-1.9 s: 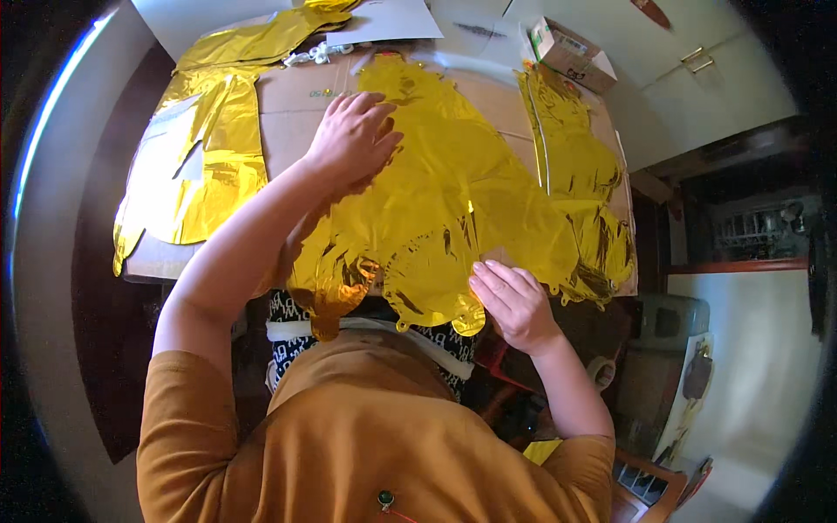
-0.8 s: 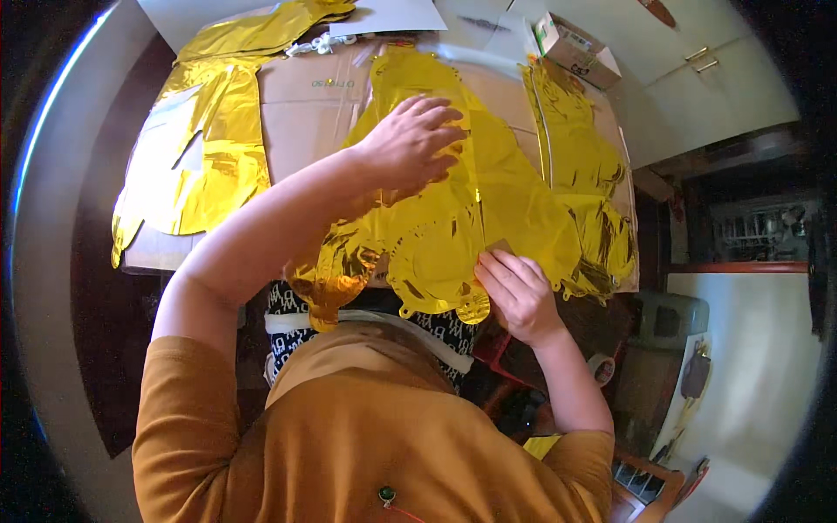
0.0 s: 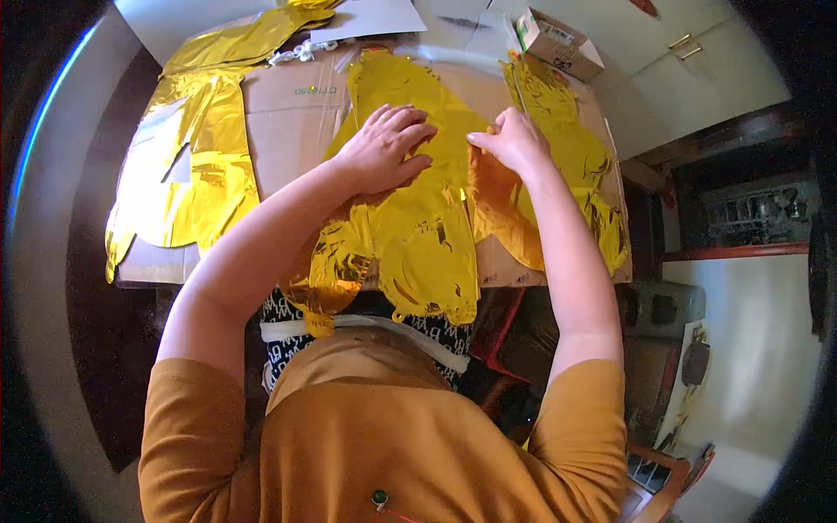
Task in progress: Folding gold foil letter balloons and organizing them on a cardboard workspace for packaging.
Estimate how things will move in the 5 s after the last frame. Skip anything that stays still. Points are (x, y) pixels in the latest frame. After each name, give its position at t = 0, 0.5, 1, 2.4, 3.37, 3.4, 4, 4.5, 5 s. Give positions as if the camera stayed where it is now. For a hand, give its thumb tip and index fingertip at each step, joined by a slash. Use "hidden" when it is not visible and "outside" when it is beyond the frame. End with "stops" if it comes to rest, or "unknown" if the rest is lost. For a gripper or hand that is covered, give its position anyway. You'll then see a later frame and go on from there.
gold foil letter balloon: (418, 196) (418, 194) (419, 196) (420, 194) (411, 184) (412, 186) (398, 194) (392, 202) (408, 206)
left hand: (425, 158)/(432, 127) (428, 161)/(434, 129) (427, 161)/(432, 127) (425, 153)/(425, 118) (404, 130)/(413, 101) (394, 144)/(401, 113) (326, 249)/(336, 204) (323, 249)/(332, 204) (397, 241)/(406, 174)
right hand: (477, 133)/(499, 130) (485, 123)/(490, 117) (466, 115)/(477, 123) (462, 158)/(447, 138) (452, 166)/(443, 140) (453, 169)/(444, 142) stops

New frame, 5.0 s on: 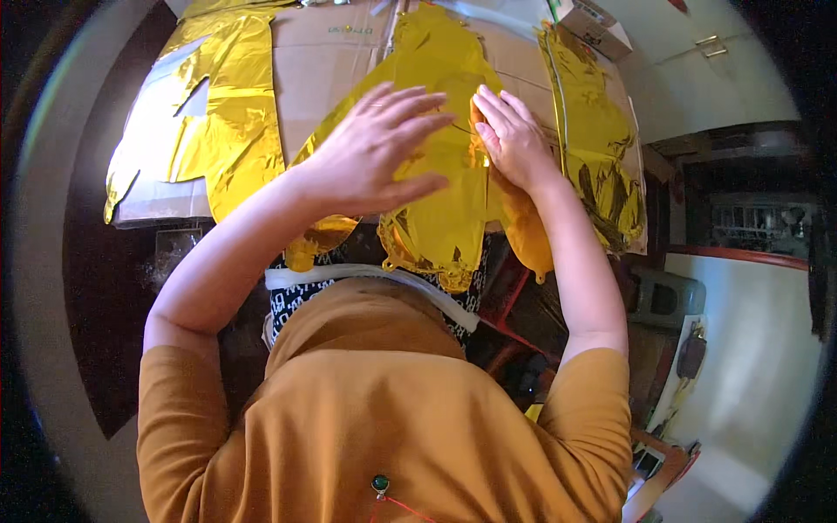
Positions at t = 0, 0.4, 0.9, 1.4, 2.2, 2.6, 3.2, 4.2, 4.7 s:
left hand: (429, 175)/(444, 110) (446, 186)/(461, 116) (448, 189)/(464, 119) (418, 183)/(444, 129) (406, 177)/(447, 123) (434, 113)/(459, 66) (474, 116)/(490, 91) (358, 154)/(373, 157) (411, 154)/(420, 131)
right hand: (481, 124)/(478, 95) (479, 125)/(477, 95) (560, 254)/(558, 273) (433, 234)/(445, 229) (454, 159)/(474, 116) (451, 164)/(473, 116) (447, 170)/(472, 121) (448, 220)/(474, 162) (463, 180)/(477, 143)

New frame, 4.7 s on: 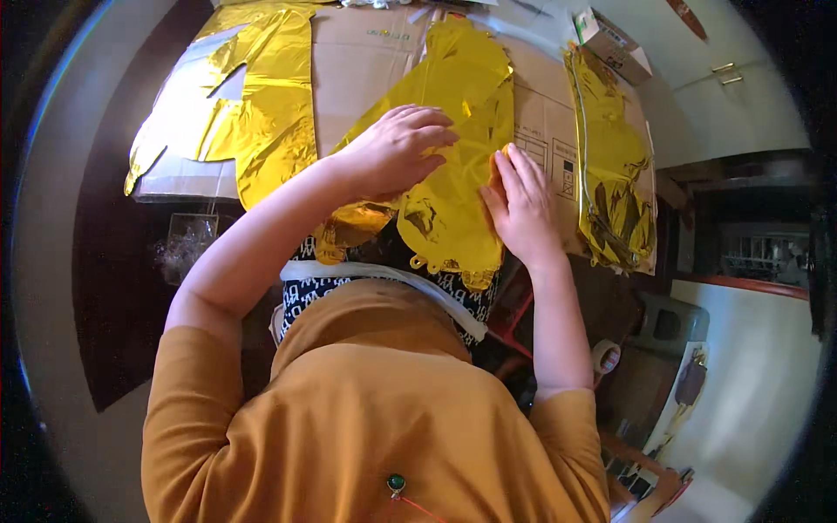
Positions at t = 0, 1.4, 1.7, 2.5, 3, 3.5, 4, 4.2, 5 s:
gold foil letter balloon: (455, 154) (458, 153) (463, 131) (460, 153) (455, 154) (459, 152) (456, 154) (457, 154) (460, 147)
left hand: (440, 159)/(451, 138) (439, 147)/(458, 123) (495, 172)/(523, 158) (507, 125)/(508, 114) (515, 122)/(528, 92) (500, 136)/(513, 96) (497, 136)/(511, 97) (492, 136)/(510, 101) (504, 115)/(515, 86)
right hand: (486, 190)/(503, 155) (481, 196)/(504, 151) (481, 199)/(501, 160) (478, 199)/(501, 156) (477, 199)/(501, 156) (477, 226)/(503, 178) (483, 167)/(511, 128) (482, 171)/(509, 131) (475, 216)/(506, 171)

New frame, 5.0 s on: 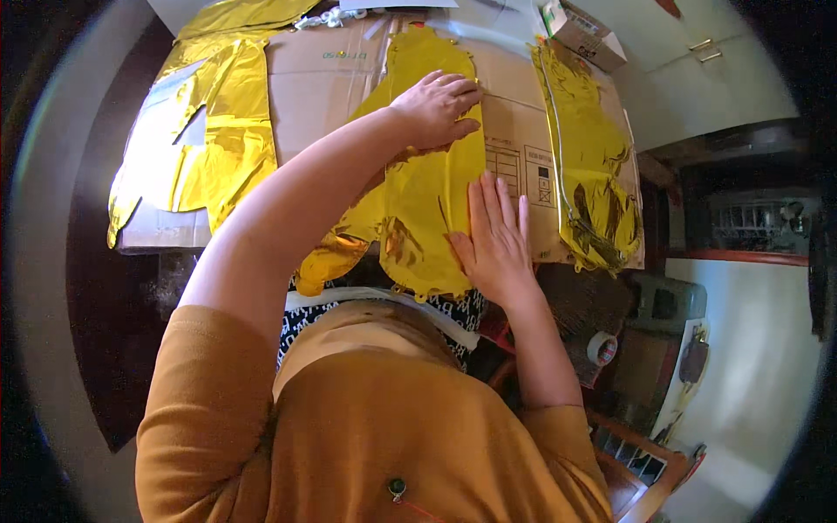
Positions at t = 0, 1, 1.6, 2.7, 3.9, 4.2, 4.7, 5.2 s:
gold foil letter balloon: (429, 163) (415, 165) (410, 171) (436, 164) (432, 169) stops
left hand: (472, 123)/(482, 90) (336, 286)/(343, 281) (324, 263)/(328, 251) (413, 189)/(423, 141) (395, 159)/(400, 110) (396, 164)/(398, 103) (391, 238)/(397, 131) (431, 166)/(414, 99)
right hand: (451, 234)/(479, 184) (437, 186)/(464, 140) (439, 183)/(465, 137) (464, 177)/(457, 139) (445, 190)/(457, 141) (445, 190)/(457, 142) (446, 193)/(460, 144) (446, 192)/(467, 141)

